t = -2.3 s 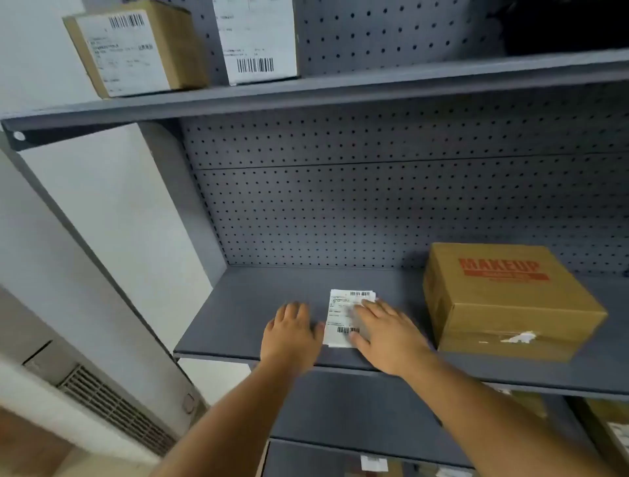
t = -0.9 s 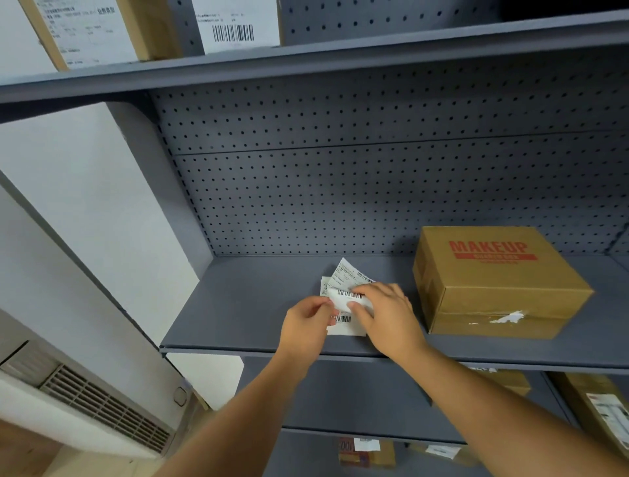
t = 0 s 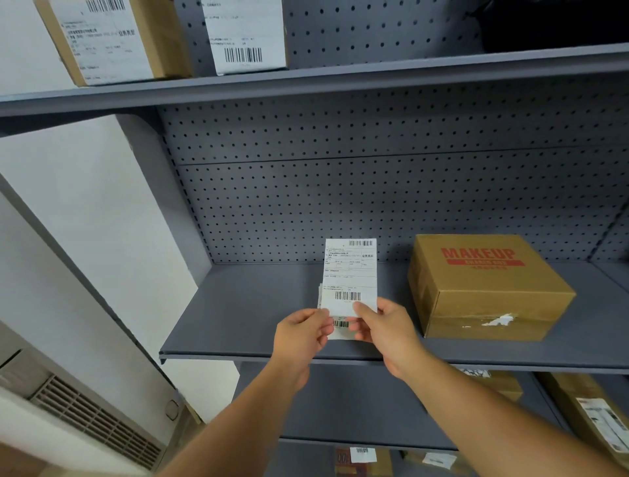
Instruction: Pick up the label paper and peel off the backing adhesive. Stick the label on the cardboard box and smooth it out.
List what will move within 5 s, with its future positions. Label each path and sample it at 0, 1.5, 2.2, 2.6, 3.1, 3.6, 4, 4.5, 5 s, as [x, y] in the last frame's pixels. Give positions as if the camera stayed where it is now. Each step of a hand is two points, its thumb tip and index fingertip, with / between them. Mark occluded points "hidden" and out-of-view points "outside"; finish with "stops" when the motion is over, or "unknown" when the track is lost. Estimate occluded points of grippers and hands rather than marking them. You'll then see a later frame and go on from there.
white shipping label: [350, 275] [337, 291] [340, 323] [343, 287] [372, 265] [387, 244] [413, 229] [398, 246] [388, 248]
white label backing paper: hidden hidden hidden [321, 275] [330, 282] [320, 287] [321, 300] [304, 304] [286, 309]
left hand: [326, 313]/[329, 315] [331, 314]/[334, 313] [331, 313]/[342, 317] [316, 304]/[323, 302] [294, 294]/[301, 296] [278, 313]/[274, 317] [285, 312]/[285, 318] [309, 288]/[311, 295] [386, 237]/[398, 251]
right hand: [358, 305]/[352, 300] [358, 310]/[364, 310] [342, 304]/[337, 312] [371, 272]/[363, 279] [402, 237]/[396, 248] [430, 212]/[425, 226] [434, 204]/[427, 215] [421, 221]/[417, 231] [402, 268]/[398, 271]

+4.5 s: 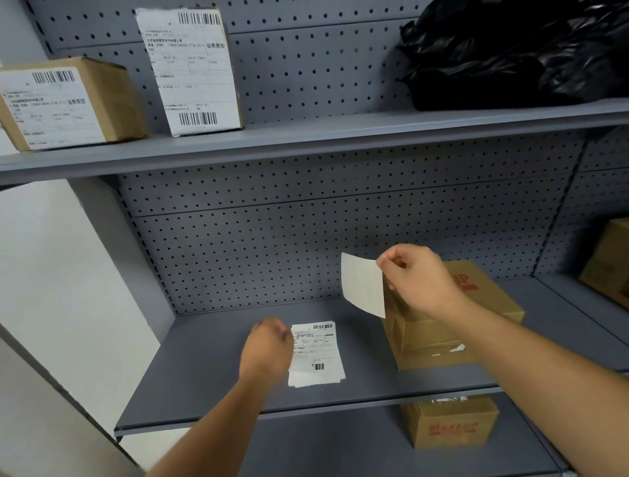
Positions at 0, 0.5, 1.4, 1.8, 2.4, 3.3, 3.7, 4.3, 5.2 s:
white shipping label: [363, 284] [363, 286] [489, 263] [492, 258] [467, 271] [463, 275] [466, 275] stops
white label backing paper: [280, 347] [266, 352] stops
left hand: [280, 334]/[282, 341] [350, 276]/[363, 289] [442, 269]/[444, 266] [402, 272]/[405, 269] [404, 283]/[412, 278] [404, 283]/[419, 280] [410, 278]/[419, 281] [427, 274]/[427, 261] [418, 282]/[419, 275]
right hand: [381, 258]/[378, 269] [368, 308]/[364, 311] [470, 269]/[468, 275] [481, 266]/[477, 269] [463, 275]/[462, 281] [460, 279]/[462, 287] [467, 278]/[469, 280] [445, 272]/[435, 266] [466, 281]/[452, 275]

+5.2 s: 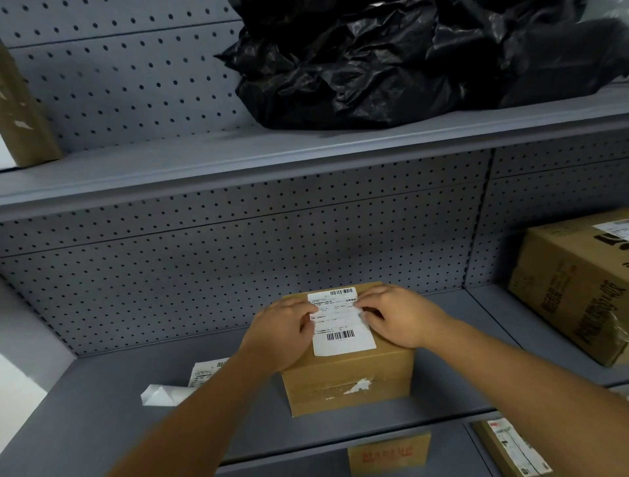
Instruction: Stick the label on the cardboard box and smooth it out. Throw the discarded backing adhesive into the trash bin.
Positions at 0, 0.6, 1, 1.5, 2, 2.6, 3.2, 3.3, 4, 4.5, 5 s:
left hand: [310, 317]/[317, 305] [316, 333]/[322, 319] [330, 339]/[336, 323] [304, 345]/[314, 332] [327, 358]/[336, 345] [310, 362]/[314, 353] [242, 346]/[234, 324] [222, 352]/[213, 330] [130, 408]/[125, 384] [134, 422]/[137, 389] [138, 393]/[151, 388]
right hand: [362, 312]/[355, 303] [362, 326]/[350, 317] [345, 337]/[340, 323] [370, 333]/[360, 324] [365, 359]/[352, 343] [377, 357]/[367, 343] [301, 329]/[306, 304] [279, 332]/[286, 307] [177, 399]/[188, 382] [186, 397]/[177, 396] [164, 392]/[153, 385]

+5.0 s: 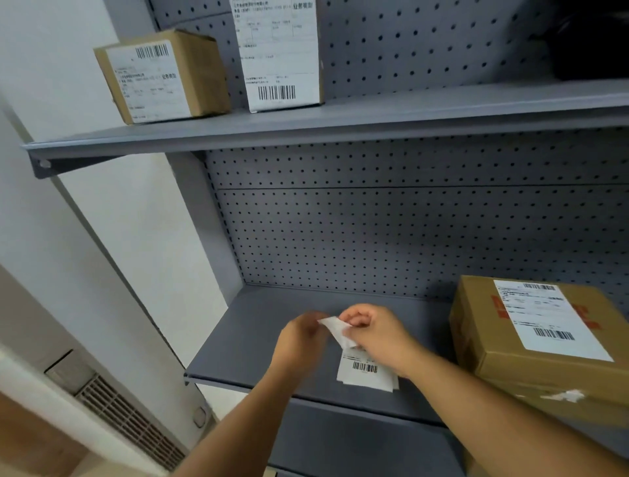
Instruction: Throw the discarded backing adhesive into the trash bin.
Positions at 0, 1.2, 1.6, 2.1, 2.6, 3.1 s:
white label backing paper: [338, 330] [332, 408] outside outside outside outside
left hand: [326, 327]/[334, 326] [341, 419]/[340, 430] outside outside outside outside
right hand: [347, 333]/[340, 324] [340, 414]/[337, 420] outside outside outside outside

